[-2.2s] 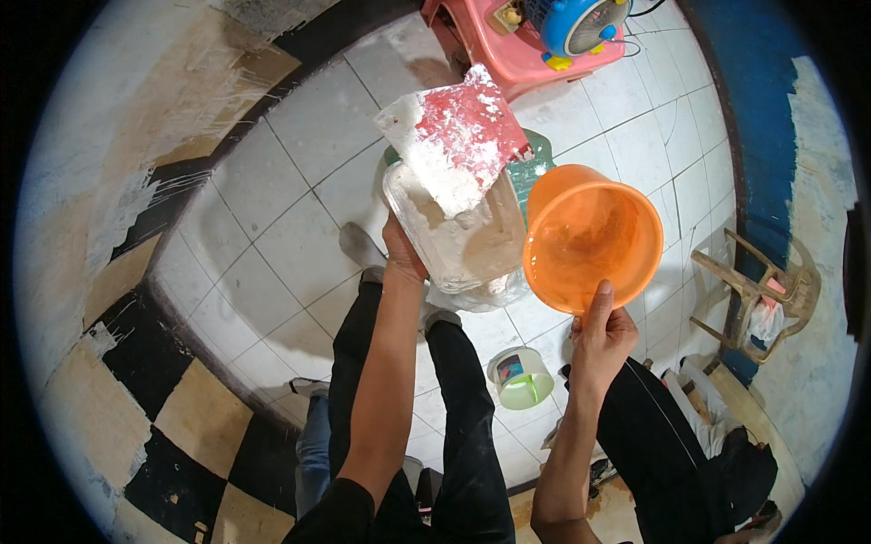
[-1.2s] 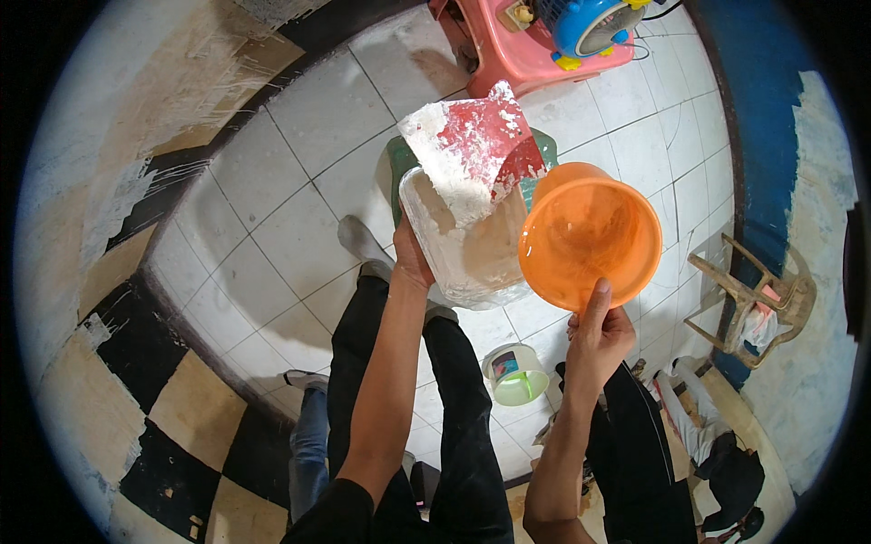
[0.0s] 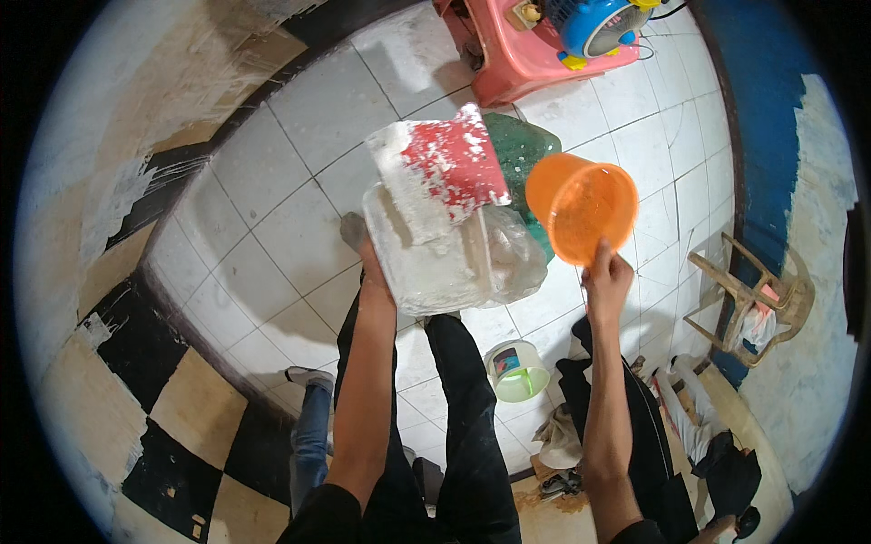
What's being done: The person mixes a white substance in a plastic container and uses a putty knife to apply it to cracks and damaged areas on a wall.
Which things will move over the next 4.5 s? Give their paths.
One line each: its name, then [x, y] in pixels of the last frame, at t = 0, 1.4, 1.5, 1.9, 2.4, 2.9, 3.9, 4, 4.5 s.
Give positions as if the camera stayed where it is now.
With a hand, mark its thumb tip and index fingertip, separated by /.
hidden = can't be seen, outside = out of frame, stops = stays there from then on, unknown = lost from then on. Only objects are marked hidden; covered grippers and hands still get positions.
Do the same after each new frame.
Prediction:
white plastic mixing container: [430, 250] [479, 275] [479, 274] [479, 278] [402, 294] [455, 299] hidden hidden hidden
red putty knife: [438, 169] [547, 251] [558, 272] [565, 311] [545, 300] [528, 293] [541, 319] [550, 325] [590, 348]
orange water dipper: [588, 209] [537, 183] stops
left hand: [367, 212]/[390, 190] [424, 226]/[470, 224] [421, 226]/[470, 224] [416, 238]/[461, 233] [352, 269]/[387, 252] [401, 263]/[439, 256] unknown
right hand: [605, 239]/[589, 271] [590, 283]/[589, 277] [596, 311]/[596, 306] [605, 328]/[597, 312] [562, 317]/[558, 312] [555, 315]/[553, 300] [575, 361]/[568, 352] [586, 359]/[576, 355] [612, 367]/[613, 360]

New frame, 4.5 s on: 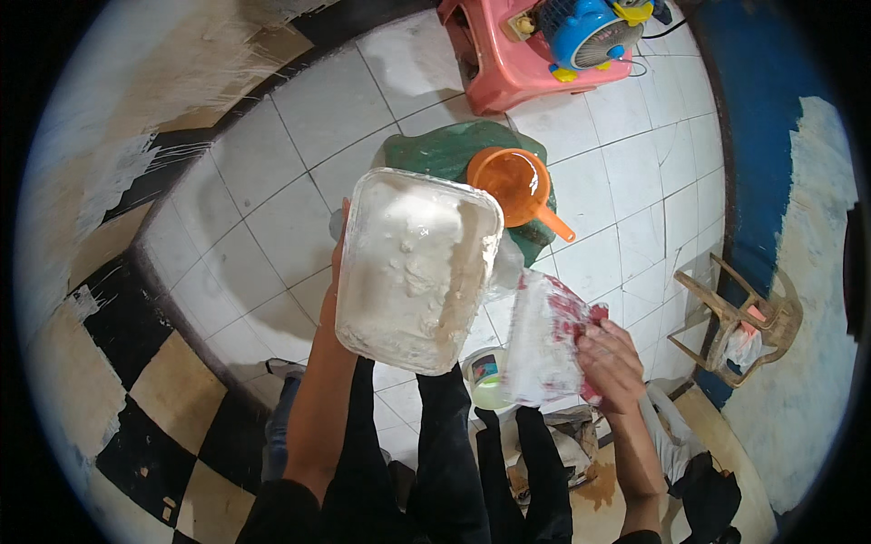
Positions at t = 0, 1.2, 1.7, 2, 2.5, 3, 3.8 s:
red putty knife: [553, 340] [529, 302] [495, 298] [518, 304] [521, 290] [472, 266] [427, 263]
right hand: [575, 361]/[576, 353] [569, 280]/[548, 284] [538, 350]/[535, 346] [537, 340]/[531, 340] [535, 311]/[537, 302] [484, 271]/[487, 279] [417, 281]/[420, 270]

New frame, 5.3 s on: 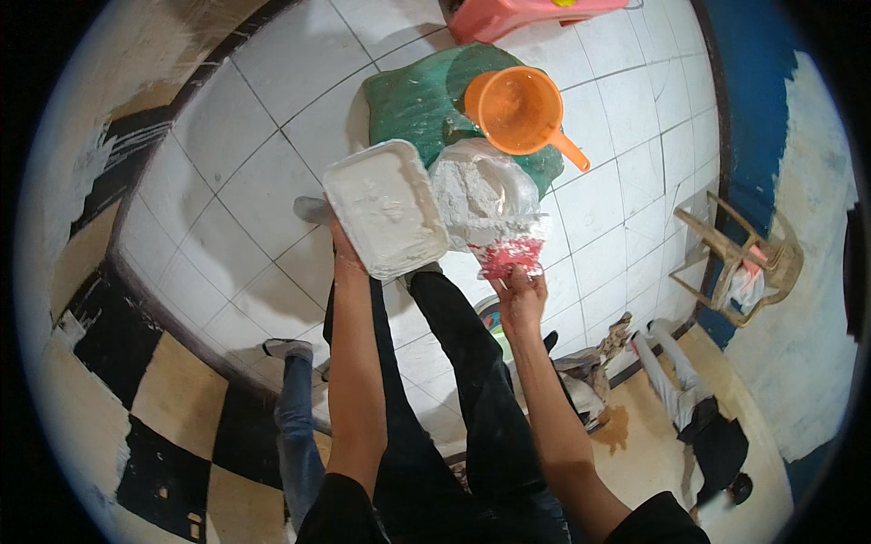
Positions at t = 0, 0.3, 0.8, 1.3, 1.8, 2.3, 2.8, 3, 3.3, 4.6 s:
white plastic mixing container: [385, 209] [438, 235] [486, 437] outside hidden hidden outside hidden hidden hidden
red putty knife: [509, 246] [559, 292] outside hidden hidden hidden hidden hidden hidden hidden
left hand: [324, 192]/[366, 172] [357, 209]/[406, 186] [265, 417]/[438, 338] unknown
right hand: [516, 265]/[518, 256] [585, 314]/[582, 299] outside unknown

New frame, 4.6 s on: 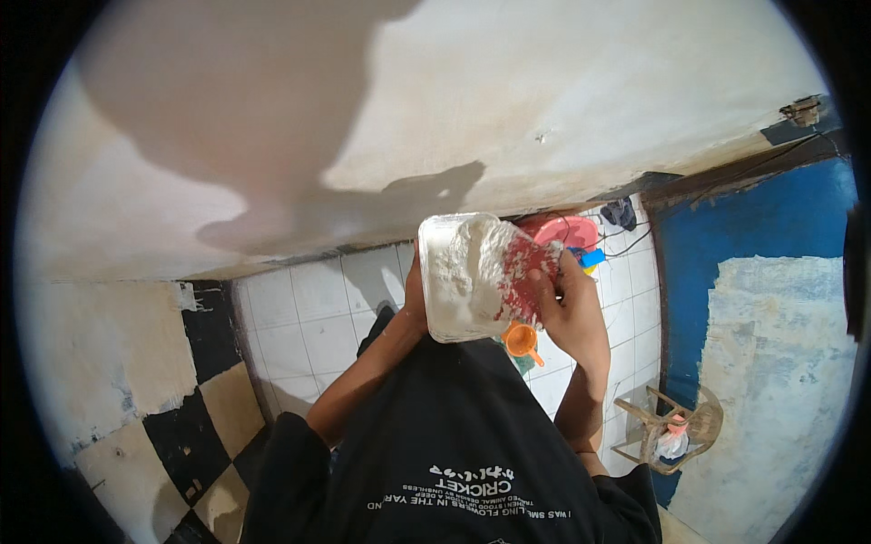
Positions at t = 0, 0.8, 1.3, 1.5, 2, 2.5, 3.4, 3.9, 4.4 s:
white plastic mixing container: [464, 277] [451, 272] [433, 265] [423, 259] [419, 262] [404, 263] [385, 269] [388, 275] [405, 292]
red putty knife: [519, 272] [466, 265] [457, 256] [449, 258] [437, 256] [426, 257] [406, 263] [427, 282] [421, 279]
left hand: [417, 240]/[465, 231] [403, 234]/[456, 231] [376, 234]/[432, 221] [365, 230]/[427, 217] [360, 232]/[421, 218] [348, 230]/[408, 221] [327, 233]/[393, 222] [333, 245]/[397, 228] [349, 254]/[410, 239]
right hand: [537, 276]/[543, 274] [480, 258]/[491, 255] [480, 243]/[493, 246] [469, 246]/[482, 249] [458, 246]/[470, 247] [448, 247]/[461, 248] [421, 265]/[435, 255] [443, 276]/[456, 281] [430, 295]/[446, 307]

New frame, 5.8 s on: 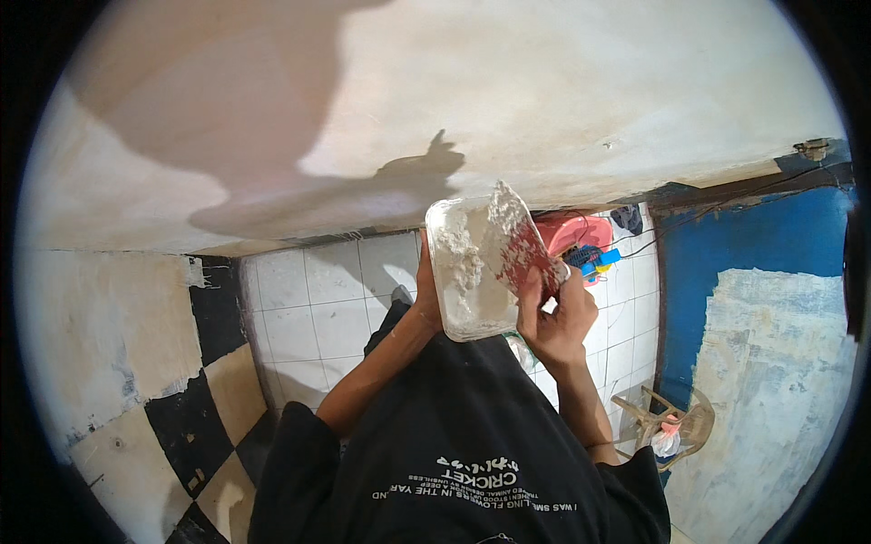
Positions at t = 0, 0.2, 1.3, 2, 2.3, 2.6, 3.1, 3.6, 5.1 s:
white plastic mixing container: [472, 268] [475, 270] [479, 266] [469, 263] [453, 256] [448, 264] [467, 269] [462, 264] [471, 262]
red putty knife: [520, 245] [516, 258] [509, 257] [515, 255] [502, 256] [499, 267] [467, 257] [475, 258] [494, 234]
left hand: [419, 231]/[472, 218] [422, 231]/[479, 221] [425, 232]/[485, 223] [411, 229]/[463, 222] [401, 220]/[460, 213] [404, 247]/[447, 239] [417, 232]/[473, 226] [410, 227]/[472, 220] [418, 235]/[472, 217]
right hand: [532, 277]/[546, 275] [527, 280]/[541, 285] [522, 245]/[534, 249] [535, 250]/[548, 257] [523, 246]/[535, 252] [519, 257]/[532, 262] [478, 256]/[491, 260] [490, 251]/[499, 254] [505, 239]/[511, 239]

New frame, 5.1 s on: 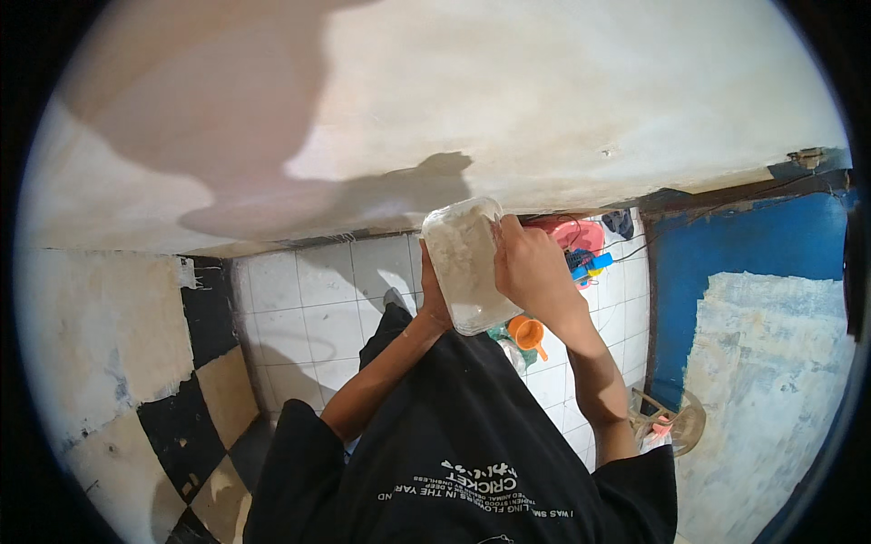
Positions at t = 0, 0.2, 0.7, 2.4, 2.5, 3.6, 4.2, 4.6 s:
red putty knife: [495, 238] [490, 248] [500, 226] [513, 253] [513, 253] [504, 257] [494, 252] [504, 234]
left hand: [418, 237]/[473, 221] [417, 232]/[470, 216] [421, 221]/[476, 205] stops
right hand: [506, 243]/[512, 243] [496, 245]/[503, 245] [511, 219]/[516, 222] [526, 236]/[533, 242] [526, 236]/[532, 242] [515, 243]/[519, 243] [502, 245]/[510, 250] [512, 223]/[519, 230]

